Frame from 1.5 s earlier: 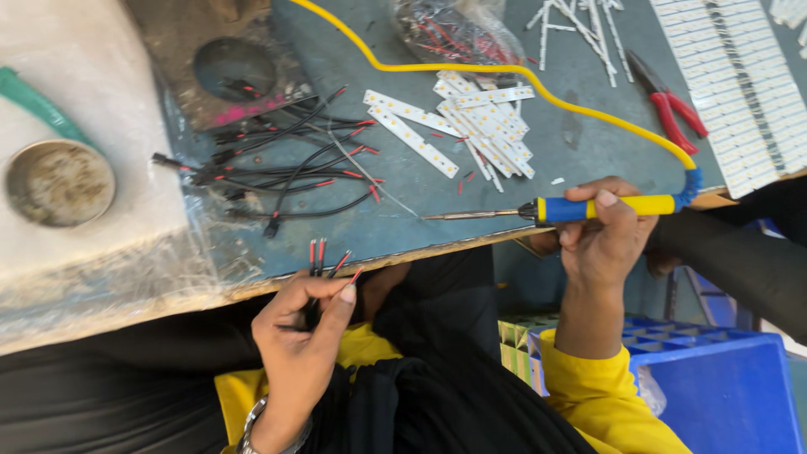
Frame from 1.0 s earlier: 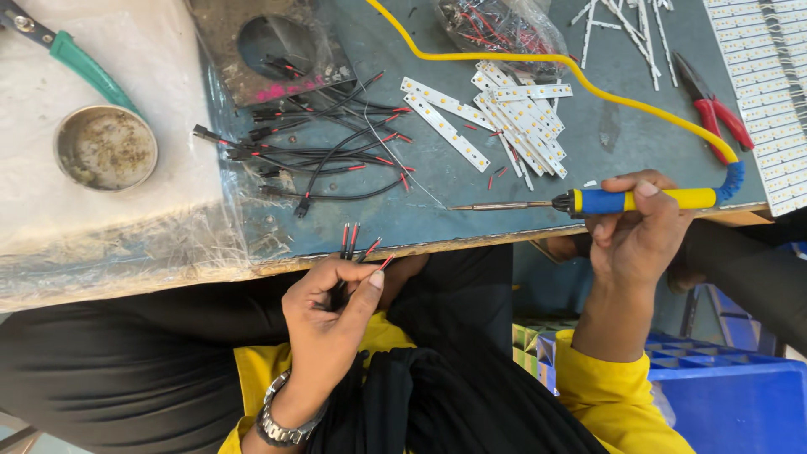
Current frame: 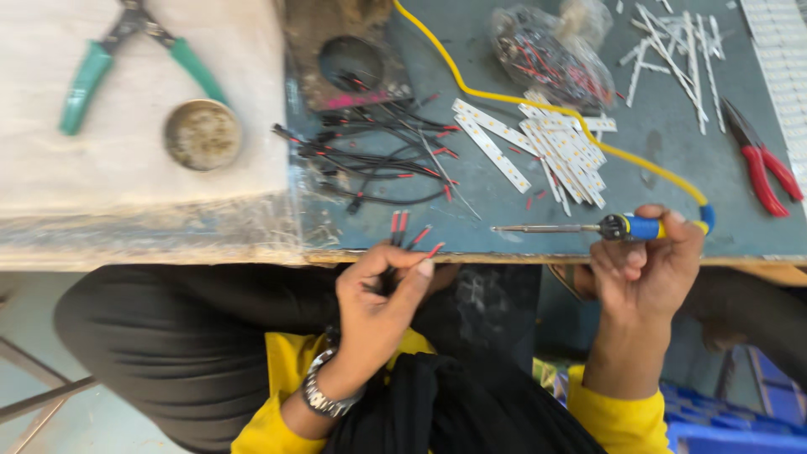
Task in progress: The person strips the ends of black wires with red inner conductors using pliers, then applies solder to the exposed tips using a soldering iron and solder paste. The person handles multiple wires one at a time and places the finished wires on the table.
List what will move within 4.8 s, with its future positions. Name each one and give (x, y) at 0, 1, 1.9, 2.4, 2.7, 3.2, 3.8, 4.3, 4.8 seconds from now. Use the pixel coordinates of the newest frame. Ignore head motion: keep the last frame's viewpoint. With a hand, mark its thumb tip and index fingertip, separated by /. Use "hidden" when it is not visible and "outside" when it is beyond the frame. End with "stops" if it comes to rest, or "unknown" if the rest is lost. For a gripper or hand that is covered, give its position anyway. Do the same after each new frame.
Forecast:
blue and yellow soldering iron: (620, 227) (553, 232) (550, 231) (553, 229) (548, 231) (548, 231) (567, 225) (575, 223) (567, 229)
small bundle of black wires with red tips: (396, 262) (398, 236) (425, 241) (424, 239) (432, 240) (433, 243) (433, 242) (423, 235) (406, 237)
left hand: (424, 267)/(422, 265) (418, 242)/(415, 243) (437, 234)/(434, 231) (437, 234)/(436, 231) (440, 233)/(437, 232) (442, 231)/(436, 234) (442, 232)/(438, 237) (408, 227)/(425, 245) (434, 243)/(446, 235)
right hand: (676, 220)/(648, 225) (595, 230)/(577, 226) (586, 228)/(568, 224) (587, 226)/(572, 222) (583, 225)/(567, 222) (583, 226)/(567, 223) (603, 222)/(587, 219) (618, 221)/(598, 220) (612, 228)/(594, 223)

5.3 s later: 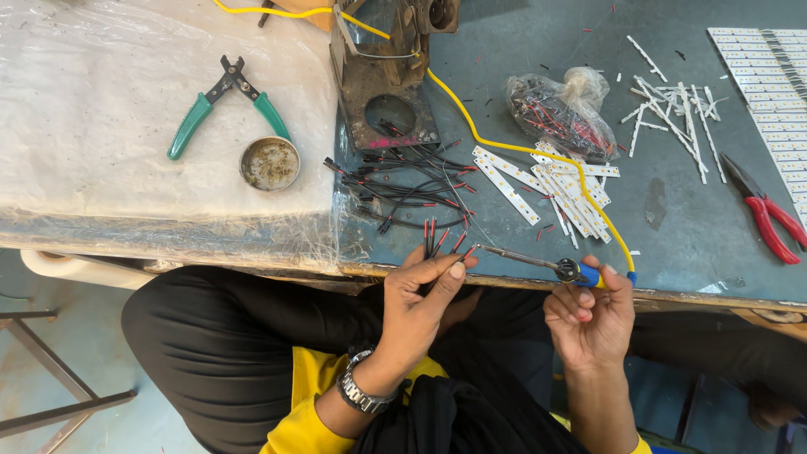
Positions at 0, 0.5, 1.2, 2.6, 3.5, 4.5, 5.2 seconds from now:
blue and yellow soldering iron: (570, 270) (572, 271) (570, 270) (568, 267) (568, 267) (627, 234) (615, 220)
small bundle of black wires with red tips: (436, 261) (437, 260) (437, 260) (444, 260) (450, 260) (352, 262) (174, 135)
left hand: (463, 269)/(471, 258) (467, 267)/(473, 255) (469, 266)/(475, 253) (465, 265)/(479, 265) (464, 264)/(480, 271) (356, 291)/(366, 280) (190, 137)/(179, 144)
right hand: (609, 268)/(591, 264) (608, 269)/(591, 263) (607, 268)/(590, 263) (602, 268)/(586, 261) (600, 267)/(585, 262) (671, 244)/(652, 243) (647, 248)/(632, 264)

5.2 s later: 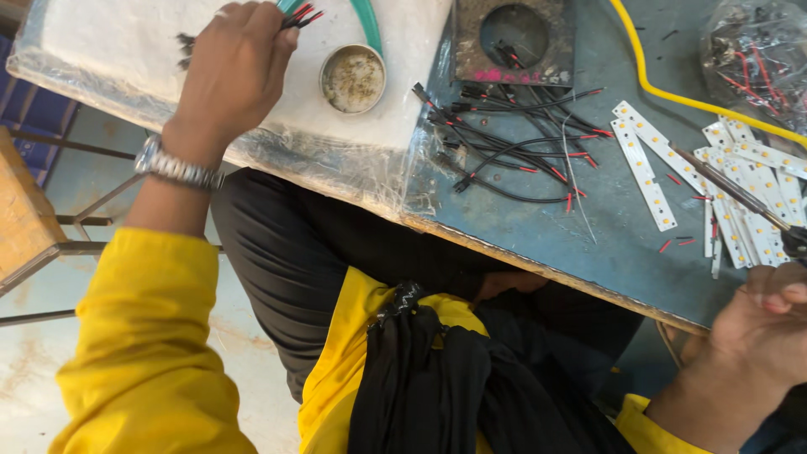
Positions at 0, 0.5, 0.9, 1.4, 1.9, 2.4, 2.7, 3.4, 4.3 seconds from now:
blue and yellow soldering iron: (794, 240) (805, 258) (745, 247) (727, 244) (736, 249) (736, 243) (742, 244) (770, 249) (760, 247)
small bundle of black wires with red tips: (246, 34) (303, 23) stops
large pile of black wires with red tips: (511, 141) (511, 141) (523, 145) (517, 131) (497, 157) (501, 169) (514, 174) (537, 184) (502, 168)
thin silver solder wire: (574, 187) (574, 187) (574, 187) (574, 187) (574, 187) (574, 187) (574, 187) (617, 196) (632, 230)
right hand: outside/(790, 304) outside/(786, 322) outside/(789, 278) (803, 291)/(767, 279) outside/(778, 283) outside/(776, 276) outside/(780, 276) outside/(801, 280) outside/(801, 278)

